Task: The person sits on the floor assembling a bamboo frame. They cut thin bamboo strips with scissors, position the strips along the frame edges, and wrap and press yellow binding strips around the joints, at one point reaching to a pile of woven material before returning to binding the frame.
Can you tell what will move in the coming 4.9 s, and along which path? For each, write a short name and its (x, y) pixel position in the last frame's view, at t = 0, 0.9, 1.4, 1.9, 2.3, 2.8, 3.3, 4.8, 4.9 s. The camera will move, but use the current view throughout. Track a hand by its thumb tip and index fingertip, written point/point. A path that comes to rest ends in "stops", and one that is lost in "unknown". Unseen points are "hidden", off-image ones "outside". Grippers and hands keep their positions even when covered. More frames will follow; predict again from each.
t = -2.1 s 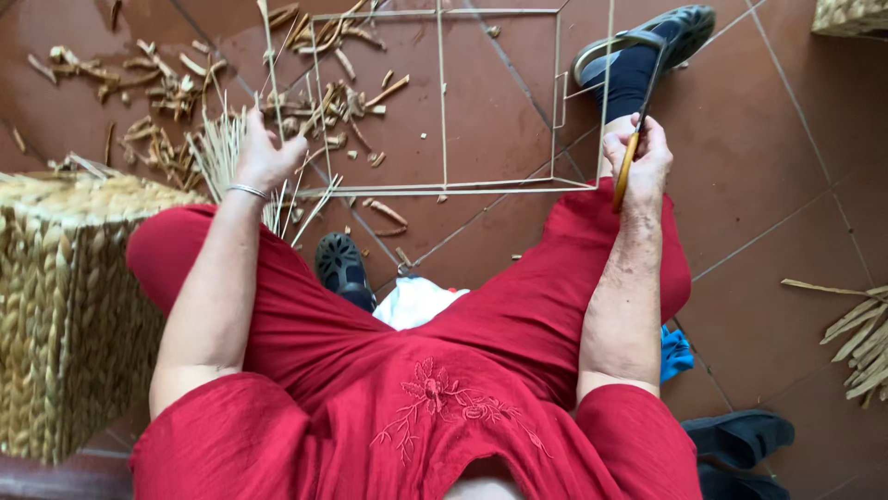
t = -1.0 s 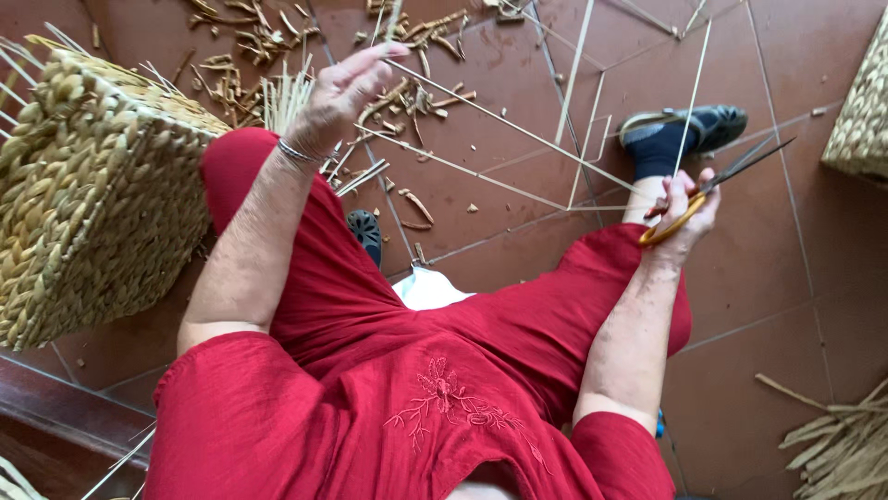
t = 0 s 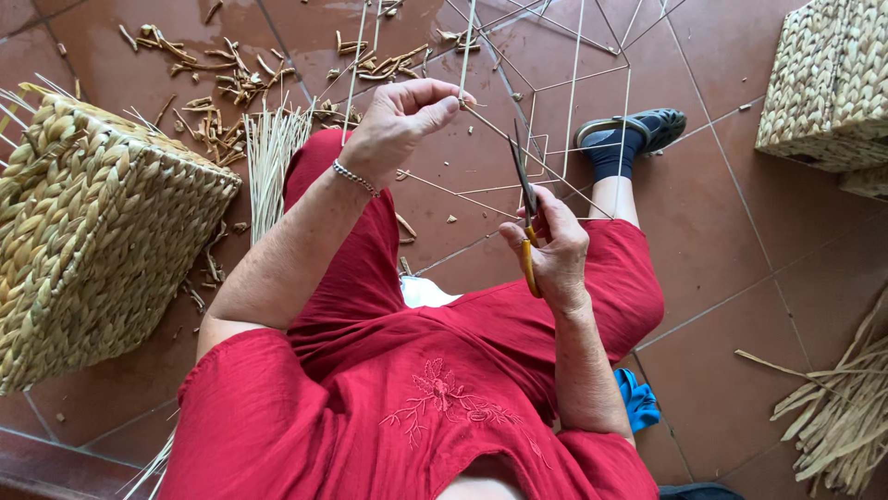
rectangular thin-rod basket frame: (493, 90) (506, 73) (507, 75) (508, 73) (502, 73) (495, 57) (484, 50) (486, 77) (486, 78)
scissors with yellow-orange handles: (529, 215) (547, 154) (540, 134) (537, 129) (536, 132) (540, 118) (538, 106) (535, 126) (535, 126)
left hand: (453, 106)/(465, 100) (470, 99)/(473, 92) (496, 103)/(475, 89) (481, 86)/(481, 76) (438, 68)/(438, 72) (470, 71)/(469, 81) (463, 61)/(462, 74) (476, 120)/(457, 102) (469, 109)/(455, 105)
right hand: (500, 225)/(528, 185) (533, 155)/(569, 126) (511, 136)/(543, 106) (508, 137)/(541, 105) (505, 135)/(536, 107) (512, 128)/(541, 97) (512, 109)/(541, 82) (507, 133)/(539, 106) (505, 134)/(537, 107)

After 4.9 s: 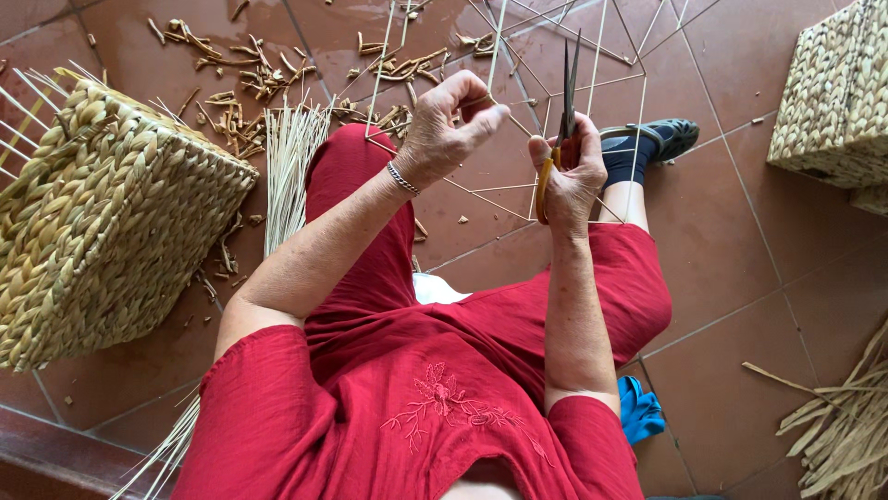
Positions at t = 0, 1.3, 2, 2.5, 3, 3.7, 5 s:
scissors with yellow-orange handles: (562, 133) (557, 111) (542, 79) (543, 92) (569, 122) (548, 101) (525, 149)
right hand: (533, 140)/(564, 115) (516, 122)/(559, 78) (502, 101)/(524, 57) (519, 106)/(510, 85) (515, 137)/(557, 95) (512, 110)/(522, 85) (506, 149)/(527, 122)

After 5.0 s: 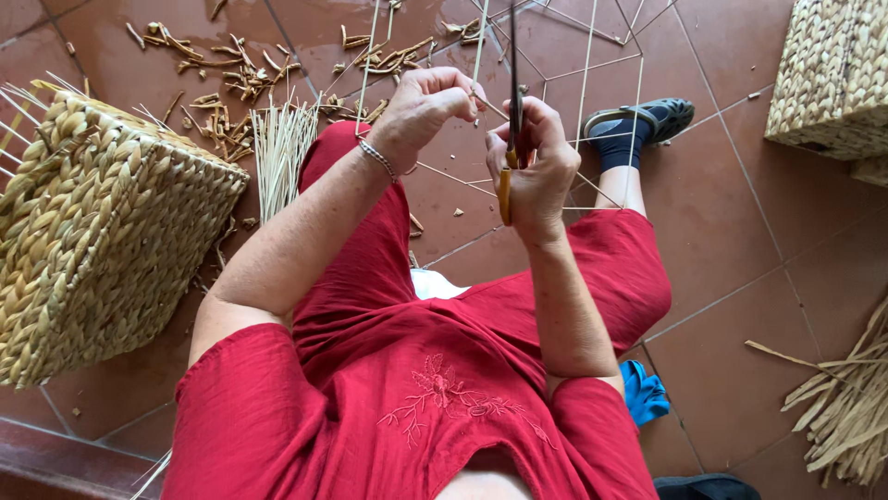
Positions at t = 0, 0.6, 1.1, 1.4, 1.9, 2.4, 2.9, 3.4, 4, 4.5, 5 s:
scissors with yellow-orange handles: (513, 132) (528, 134) (533, 138) (541, 150) (533, 153) (539, 156) (551, 158) (536, 157) (537, 167) (538, 152) (583, 198)
left hand: (471, 108)/(471, 107) (472, 109)/(472, 108) (460, 121)/(457, 93) (497, 151)/(487, 109) (494, 138)/(498, 130) (500, 137)/(496, 135) (491, 136)/(494, 133) (496, 141)/(499, 133) (501, 137)/(508, 141) (496, 143)/(509, 143) (500, 135)/(506, 136)
right hand: (494, 133)/(513, 104) (488, 138)/(516, 116) (490, 145)/(517, 123) (500, 154)/(526, 134) (490, 159)/(521, 138) (499, 159)/(526, 136) (512, 154)/(543, 135) (502, 158)/(532, 136) (502, 166)/(530, 147) (509, 148)/(543, 123) (564, 221)/(568, 179)

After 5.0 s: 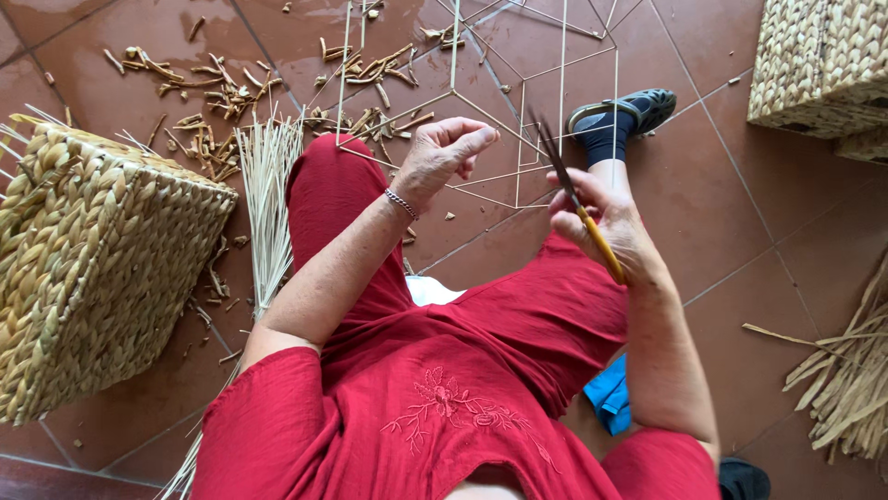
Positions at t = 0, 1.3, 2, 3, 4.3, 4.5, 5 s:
rectangular thin-rod basket frame: (483, 72) (483, 70) (452, 100) (436, 98) (469, 115) stops
scissors with yellow-orange handles: (572, 194) (517, 170) (614, 226) (579, 238) (574, 371) (569, 361) (545, 359)
left hand: (485, 137)/(492, 138) (492, 136)/(493, 144) (353, 83)/(345, 92) (439, 175)/(420, 157) (453, 177)/(445, 174) (443, 176)/(440, 172) (445, 171)/(436, 163)
right hand: (554, 218)/(555, 176) (491, 171)/(530, 162) (600, 200)/(588, 197) (583, 225)/(564, 228) (571, 352)/(584, 361) (585, 360)/(595, 361) (541, 374)/(573, 375)

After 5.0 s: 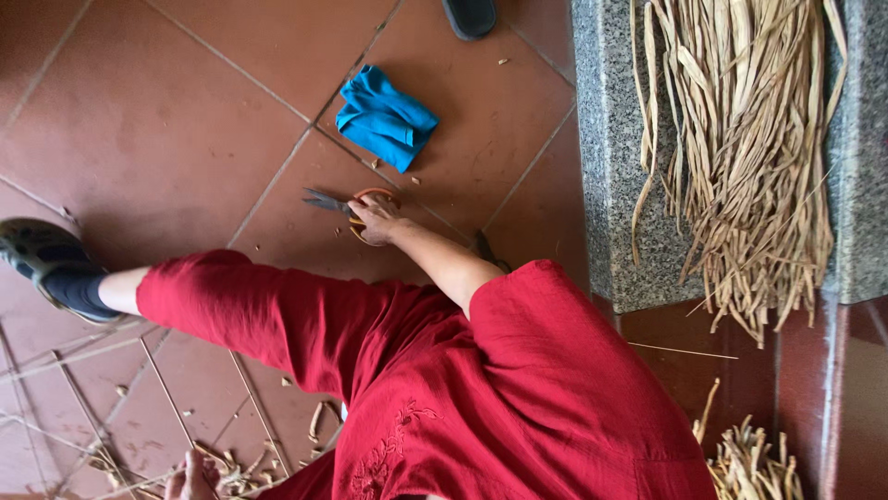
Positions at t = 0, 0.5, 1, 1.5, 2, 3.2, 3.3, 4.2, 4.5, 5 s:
left hand: (187, 431)/(186, 440) (612, 120)/(625, 77) outside outside (378, 192)/(372, 173) (186, 434)/(165, 451) (188, 437)/(167, 454) (179, 463)/(171, 444) (184, 461)/(188, 427) (167, 483)/(184, 463)
right hand: (353, 229)/(338, 194) (682, 3)/outside outside (834, 48)/(853, 42) outside (132, 409)/(129, 400) (124, 408)/(118, 401) (71, 405)/(81, 400) (68, 393)/(80, 391) (83, 375)/(90, 374)

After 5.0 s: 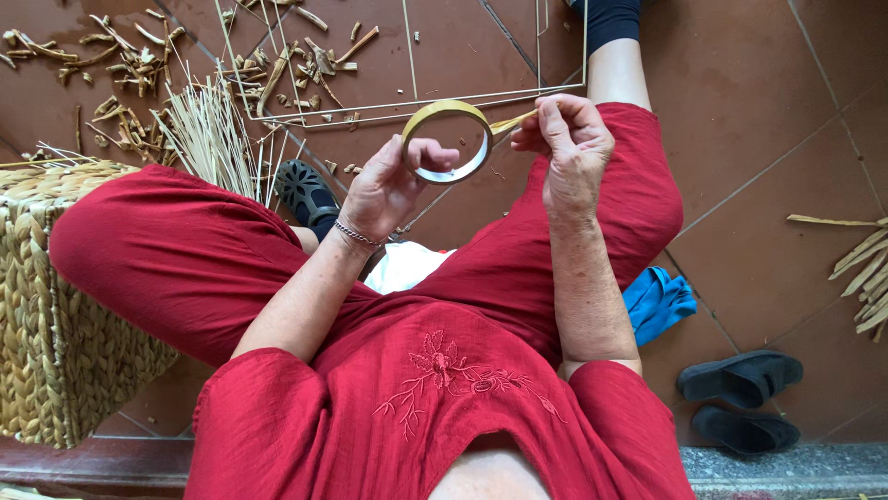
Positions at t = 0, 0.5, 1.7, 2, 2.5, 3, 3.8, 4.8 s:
roll of yellow tape: (447, 140) (451, 159) (501, 116) (492, 117) (483, 116) (482, 116) (346, 124) (221, 124)
left hand: (393, 143)/(412, 165) (408, 143)/(419, 155) (504, 119)/(492, 119) (496, 117)/(485, 116) (487, 114)/(476, 115) (485, 116)/(477, 117) (353, 118)/(351, 129) (276, 105)/(223, 102)
right hand: (554, 105)/(547, 105) (577, 101)/(573, 104) (599, 76)/(591, 81) (580, 71)/(576, 79) (584, 74)/(582, 70) (565, 87)/(576, 75) (578, 71)/(588, 69) (588, 60)/(602, 61)

